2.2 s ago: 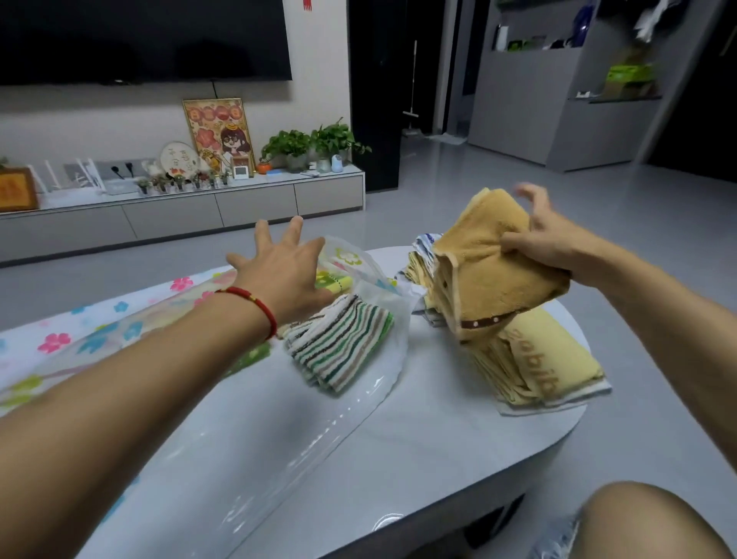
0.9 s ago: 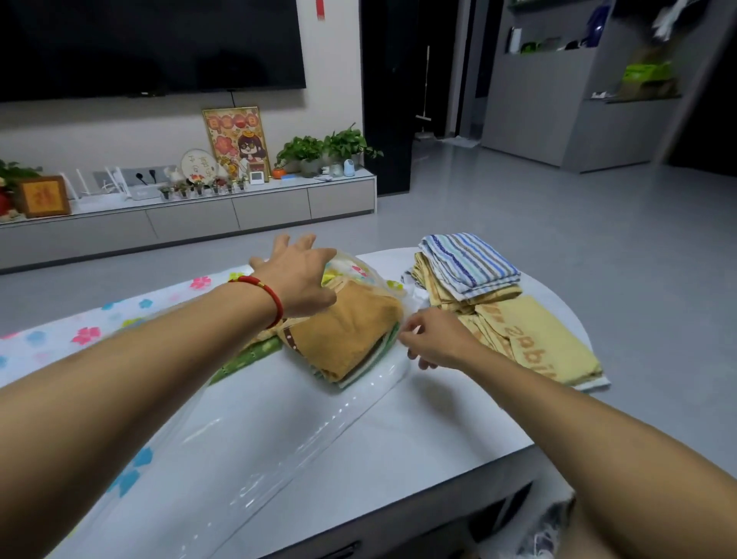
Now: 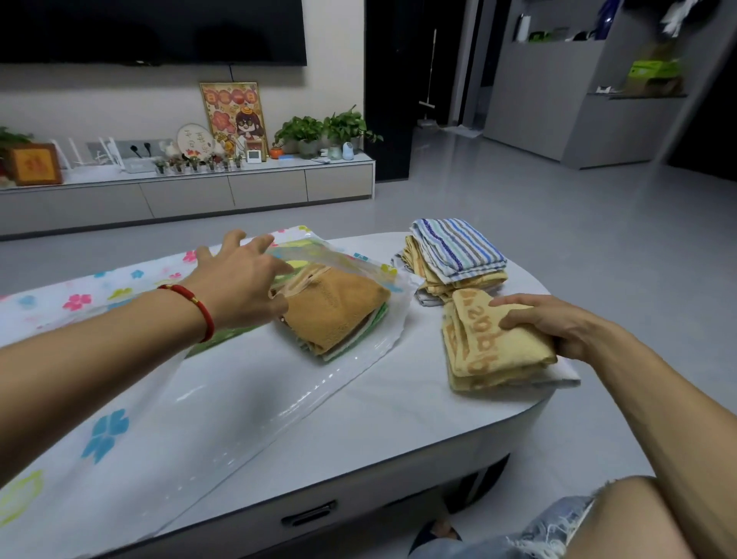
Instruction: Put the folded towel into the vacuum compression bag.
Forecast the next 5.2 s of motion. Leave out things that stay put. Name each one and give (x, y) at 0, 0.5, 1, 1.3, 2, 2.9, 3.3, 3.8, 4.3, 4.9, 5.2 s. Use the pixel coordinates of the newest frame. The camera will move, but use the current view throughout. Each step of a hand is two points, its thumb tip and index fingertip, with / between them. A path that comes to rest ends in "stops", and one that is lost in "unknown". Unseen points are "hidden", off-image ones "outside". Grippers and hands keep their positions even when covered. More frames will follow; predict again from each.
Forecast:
clear floral vacuum bag: (196, 369) (136, 362) (129, 363) (144, 364) (163, 351) (168, 353) (133, 362) (137, 354) (144, 368) (158, 336) (194, 310)
yellow lettered folded towel: (493, 340) (224, 373) (224, 367) (249, 381) stops
white towel with pastel stripes: (558, 375) (558, 375) (558, 375) (558, 375) (558, 375) (468, 365) (198, 357) (219, 357) (234, 349) stops
left hand: (290, 300)/(296, 268) (190, 300)/(187, 254) (192, 303)/(193, 267) (207, 308)/(214, 257) (229, 315)/(234, 269) (199, 341)/(208, 289) (166, 313)/(179, 262) (167, 309)/(177, 259) (168, 322)/(181, 268) (292, 302)/(302, 276) (331, 274)/(334, 258)
right hand: (498, 327)/(487, 308) (248, 358)/(241, 336) (224, 377)/(247, 354) (298, 348)/(305, 338) (377, 343)/(369, 345) (476, 346)/(467, 321) (245, 339)/(239, 311) (238, 367)/(269, 328) (299, 331)/(309, 322) (449, 290)/(453, 304) (462, 242)/(472, 228)

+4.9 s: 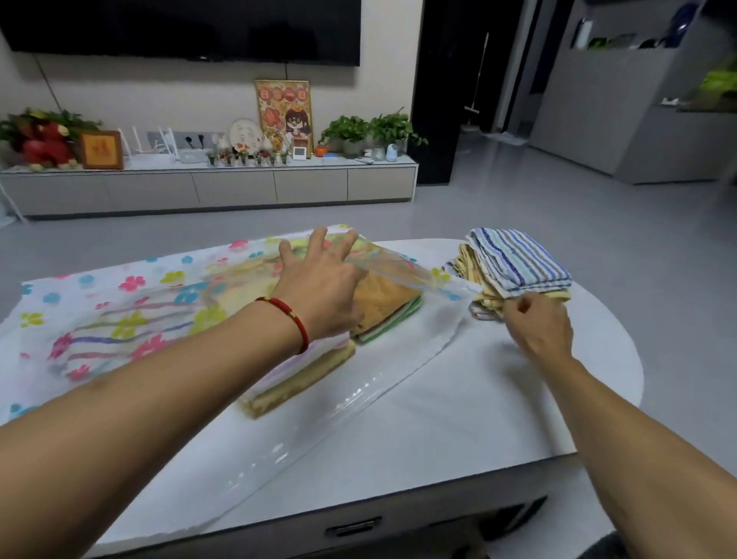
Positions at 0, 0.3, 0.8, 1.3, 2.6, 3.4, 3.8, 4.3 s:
clear floral vacuum bag: (225, 328) (259, 305) (271, 310) (214, 320) (203, 344) (294, 319) (286, 315) (252, 318)
blue-striped folded towel: (518, 259) (504, 257) (530, 269) (391, 404) (197, 419) stops
yellow lettered folded towel: (489, 288) (489, 288) (489, 288) (489, 288) (489, 288) (500, 271) (503, 271) (539, 309)
left hand: (357, 305)/(366, 279) (396, 279)/(397, 263) (364, 271)/(355, 252) (205, 331)/(203, 271) (200, 343)/(227, 286) (354, 283)/(365, 255) (350, 289)/(365, 257) (287, 308)/(286, 287)
right hand: (512, 306)/(514, 321) (523, 255)/(534, 241) (529, 266)/(533, 234) (407, 370)/(384, 348) (229, 439)/(209, 431) (519, 269)/(533, 267) (511, 276)/(539, 260) (543, 294)/(530, 270)

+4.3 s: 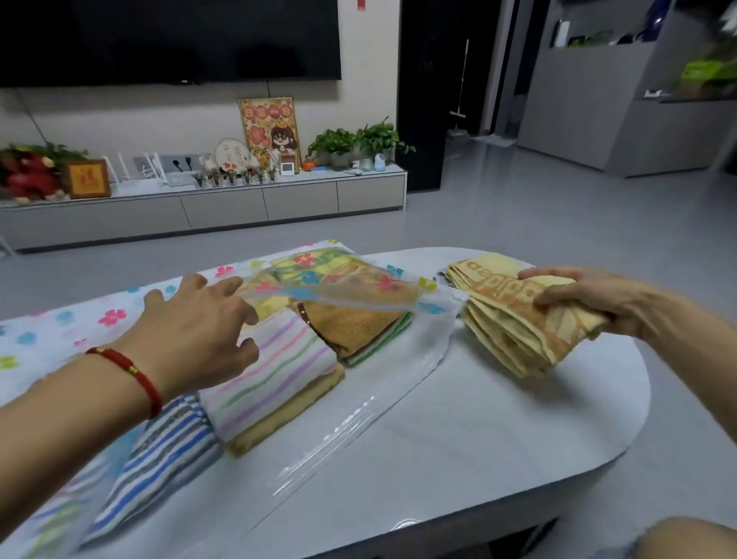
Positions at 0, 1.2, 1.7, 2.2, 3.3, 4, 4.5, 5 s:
clear floral vacuum bag: (225, 352) (168, 377) (171, 375) (204, 356) (204, 359) (199, 357) (211, 353) (237, 334)
yellow lettered folded towel: (532, 319) (147, 439) (164, 447) stops
yellow lettered folded towel: (484, 271) (484, 271) (484, 271) (484, 271) (534, 373) (300, 319) (317, 324) (317, 324)
gray folded towel: (487, 326) (487, 326) (487, 326) (487, 326) (487, 326) (487, 326) (487, 326) (505, 296)
left hand: (261, 339)/(262, 314) (97, 401)/(122, 346) (239, 356)/(258, 308) (336, 333)/(341, 305) (299, 299)/(291, 267) (281, 263)/(267, 244) (332, 294)/(328, 268) (345, 293)/(339, 260)
right hand: (535, 302)/(520, 278) (116, 478)/(127, 428) (305, 390)/(303, 367) (466, 338)/(470, 352) (543, 345)/(509, 321) (306, 344)/(311, 316) (454, 355)/(457, 371) (474, 320)/(477, 310)

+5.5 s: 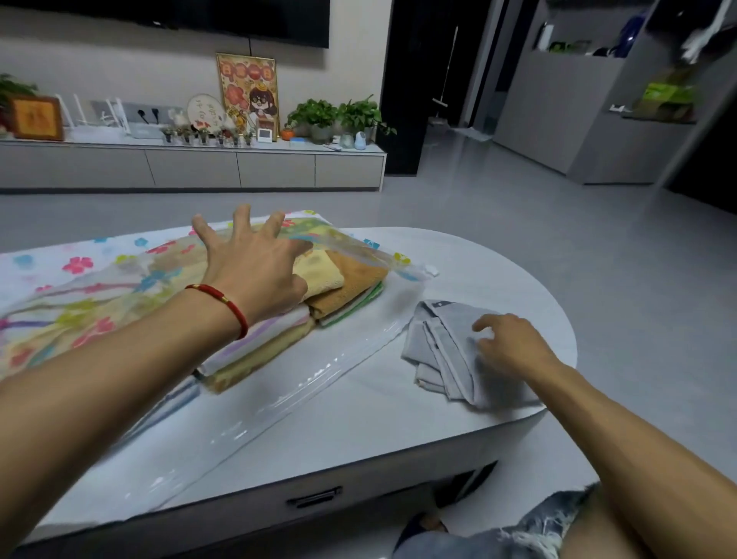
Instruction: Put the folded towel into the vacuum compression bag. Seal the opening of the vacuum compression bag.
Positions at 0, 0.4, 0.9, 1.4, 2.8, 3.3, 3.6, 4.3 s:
clear floral vacuum bag: (190, 311) (173, 319) (157, 329) (153, 316) (228, 314) (211, 327) (248, 319) (280, 313)
gray folded towel: (466, 355) (459, 368) (405, 402) (148, 329) (159, 315) stops
left hand: (298, 274)/(312, 242) (233, 305)/(237, 280) (142, 285)/(146, 222) (144, 233)/(135, 207) (171, 406)/(194, 379) (304, 410)/(296, 402) (451, 357)/(438, 331) (455, 346)/(457, 344)
right hand: (480, 338)/(474, 326) (477, 373)/(491, 343) (445, 376)/(430, 356) (182, 298)/(165, 264) (320, 419)/(333, 399) (470, 311)/(468, 315) (450, 338)/(455, 344) (458, 343)/(462, 342)

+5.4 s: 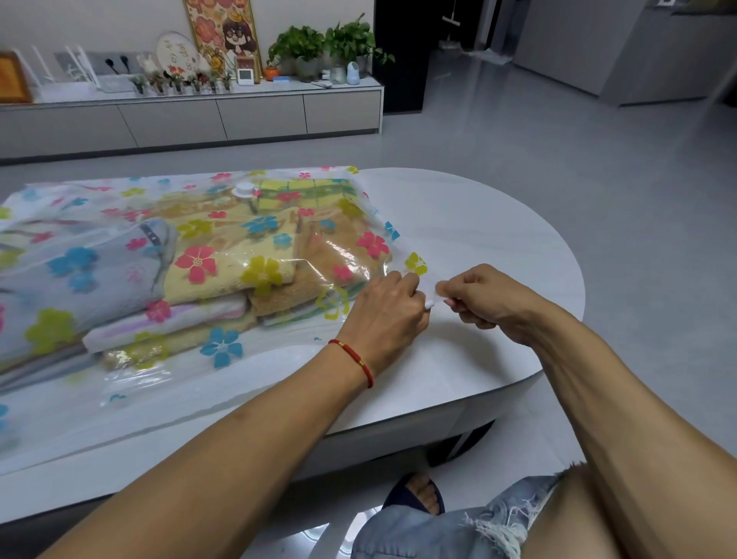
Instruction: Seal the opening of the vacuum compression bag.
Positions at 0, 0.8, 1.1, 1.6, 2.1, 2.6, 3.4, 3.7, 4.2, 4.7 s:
clear floral vacuum bag: (179, 282) (159, 287) (161, 288) (159, 288) (156, 290) (171, 291) (152, 295) (143, 295) (151, 299) (174, 291)
left hand: (417, 305)/(400, 316) (364, 331)/(350, 325) (289, 368)/(282, 345) (268, 346)/(263, 354) (378, 333)/(365, 331) (303, 356)/(288, 364) (181, 393)/(176, 400) (45, 436)/(45, 444) outside outside
right hand: (441, 292)/(461, 304) (442, 286)/(457, 300) (384, 337)/(371, 310) (386, 329)/(377, 316) (381, 329)/(376, 326) (400, 327)/(394, 324) (334, 372)/(303, 356) (335, 376)/(314, 358) (177, 432)/(127, 415) (155, 443)/(134, 427)

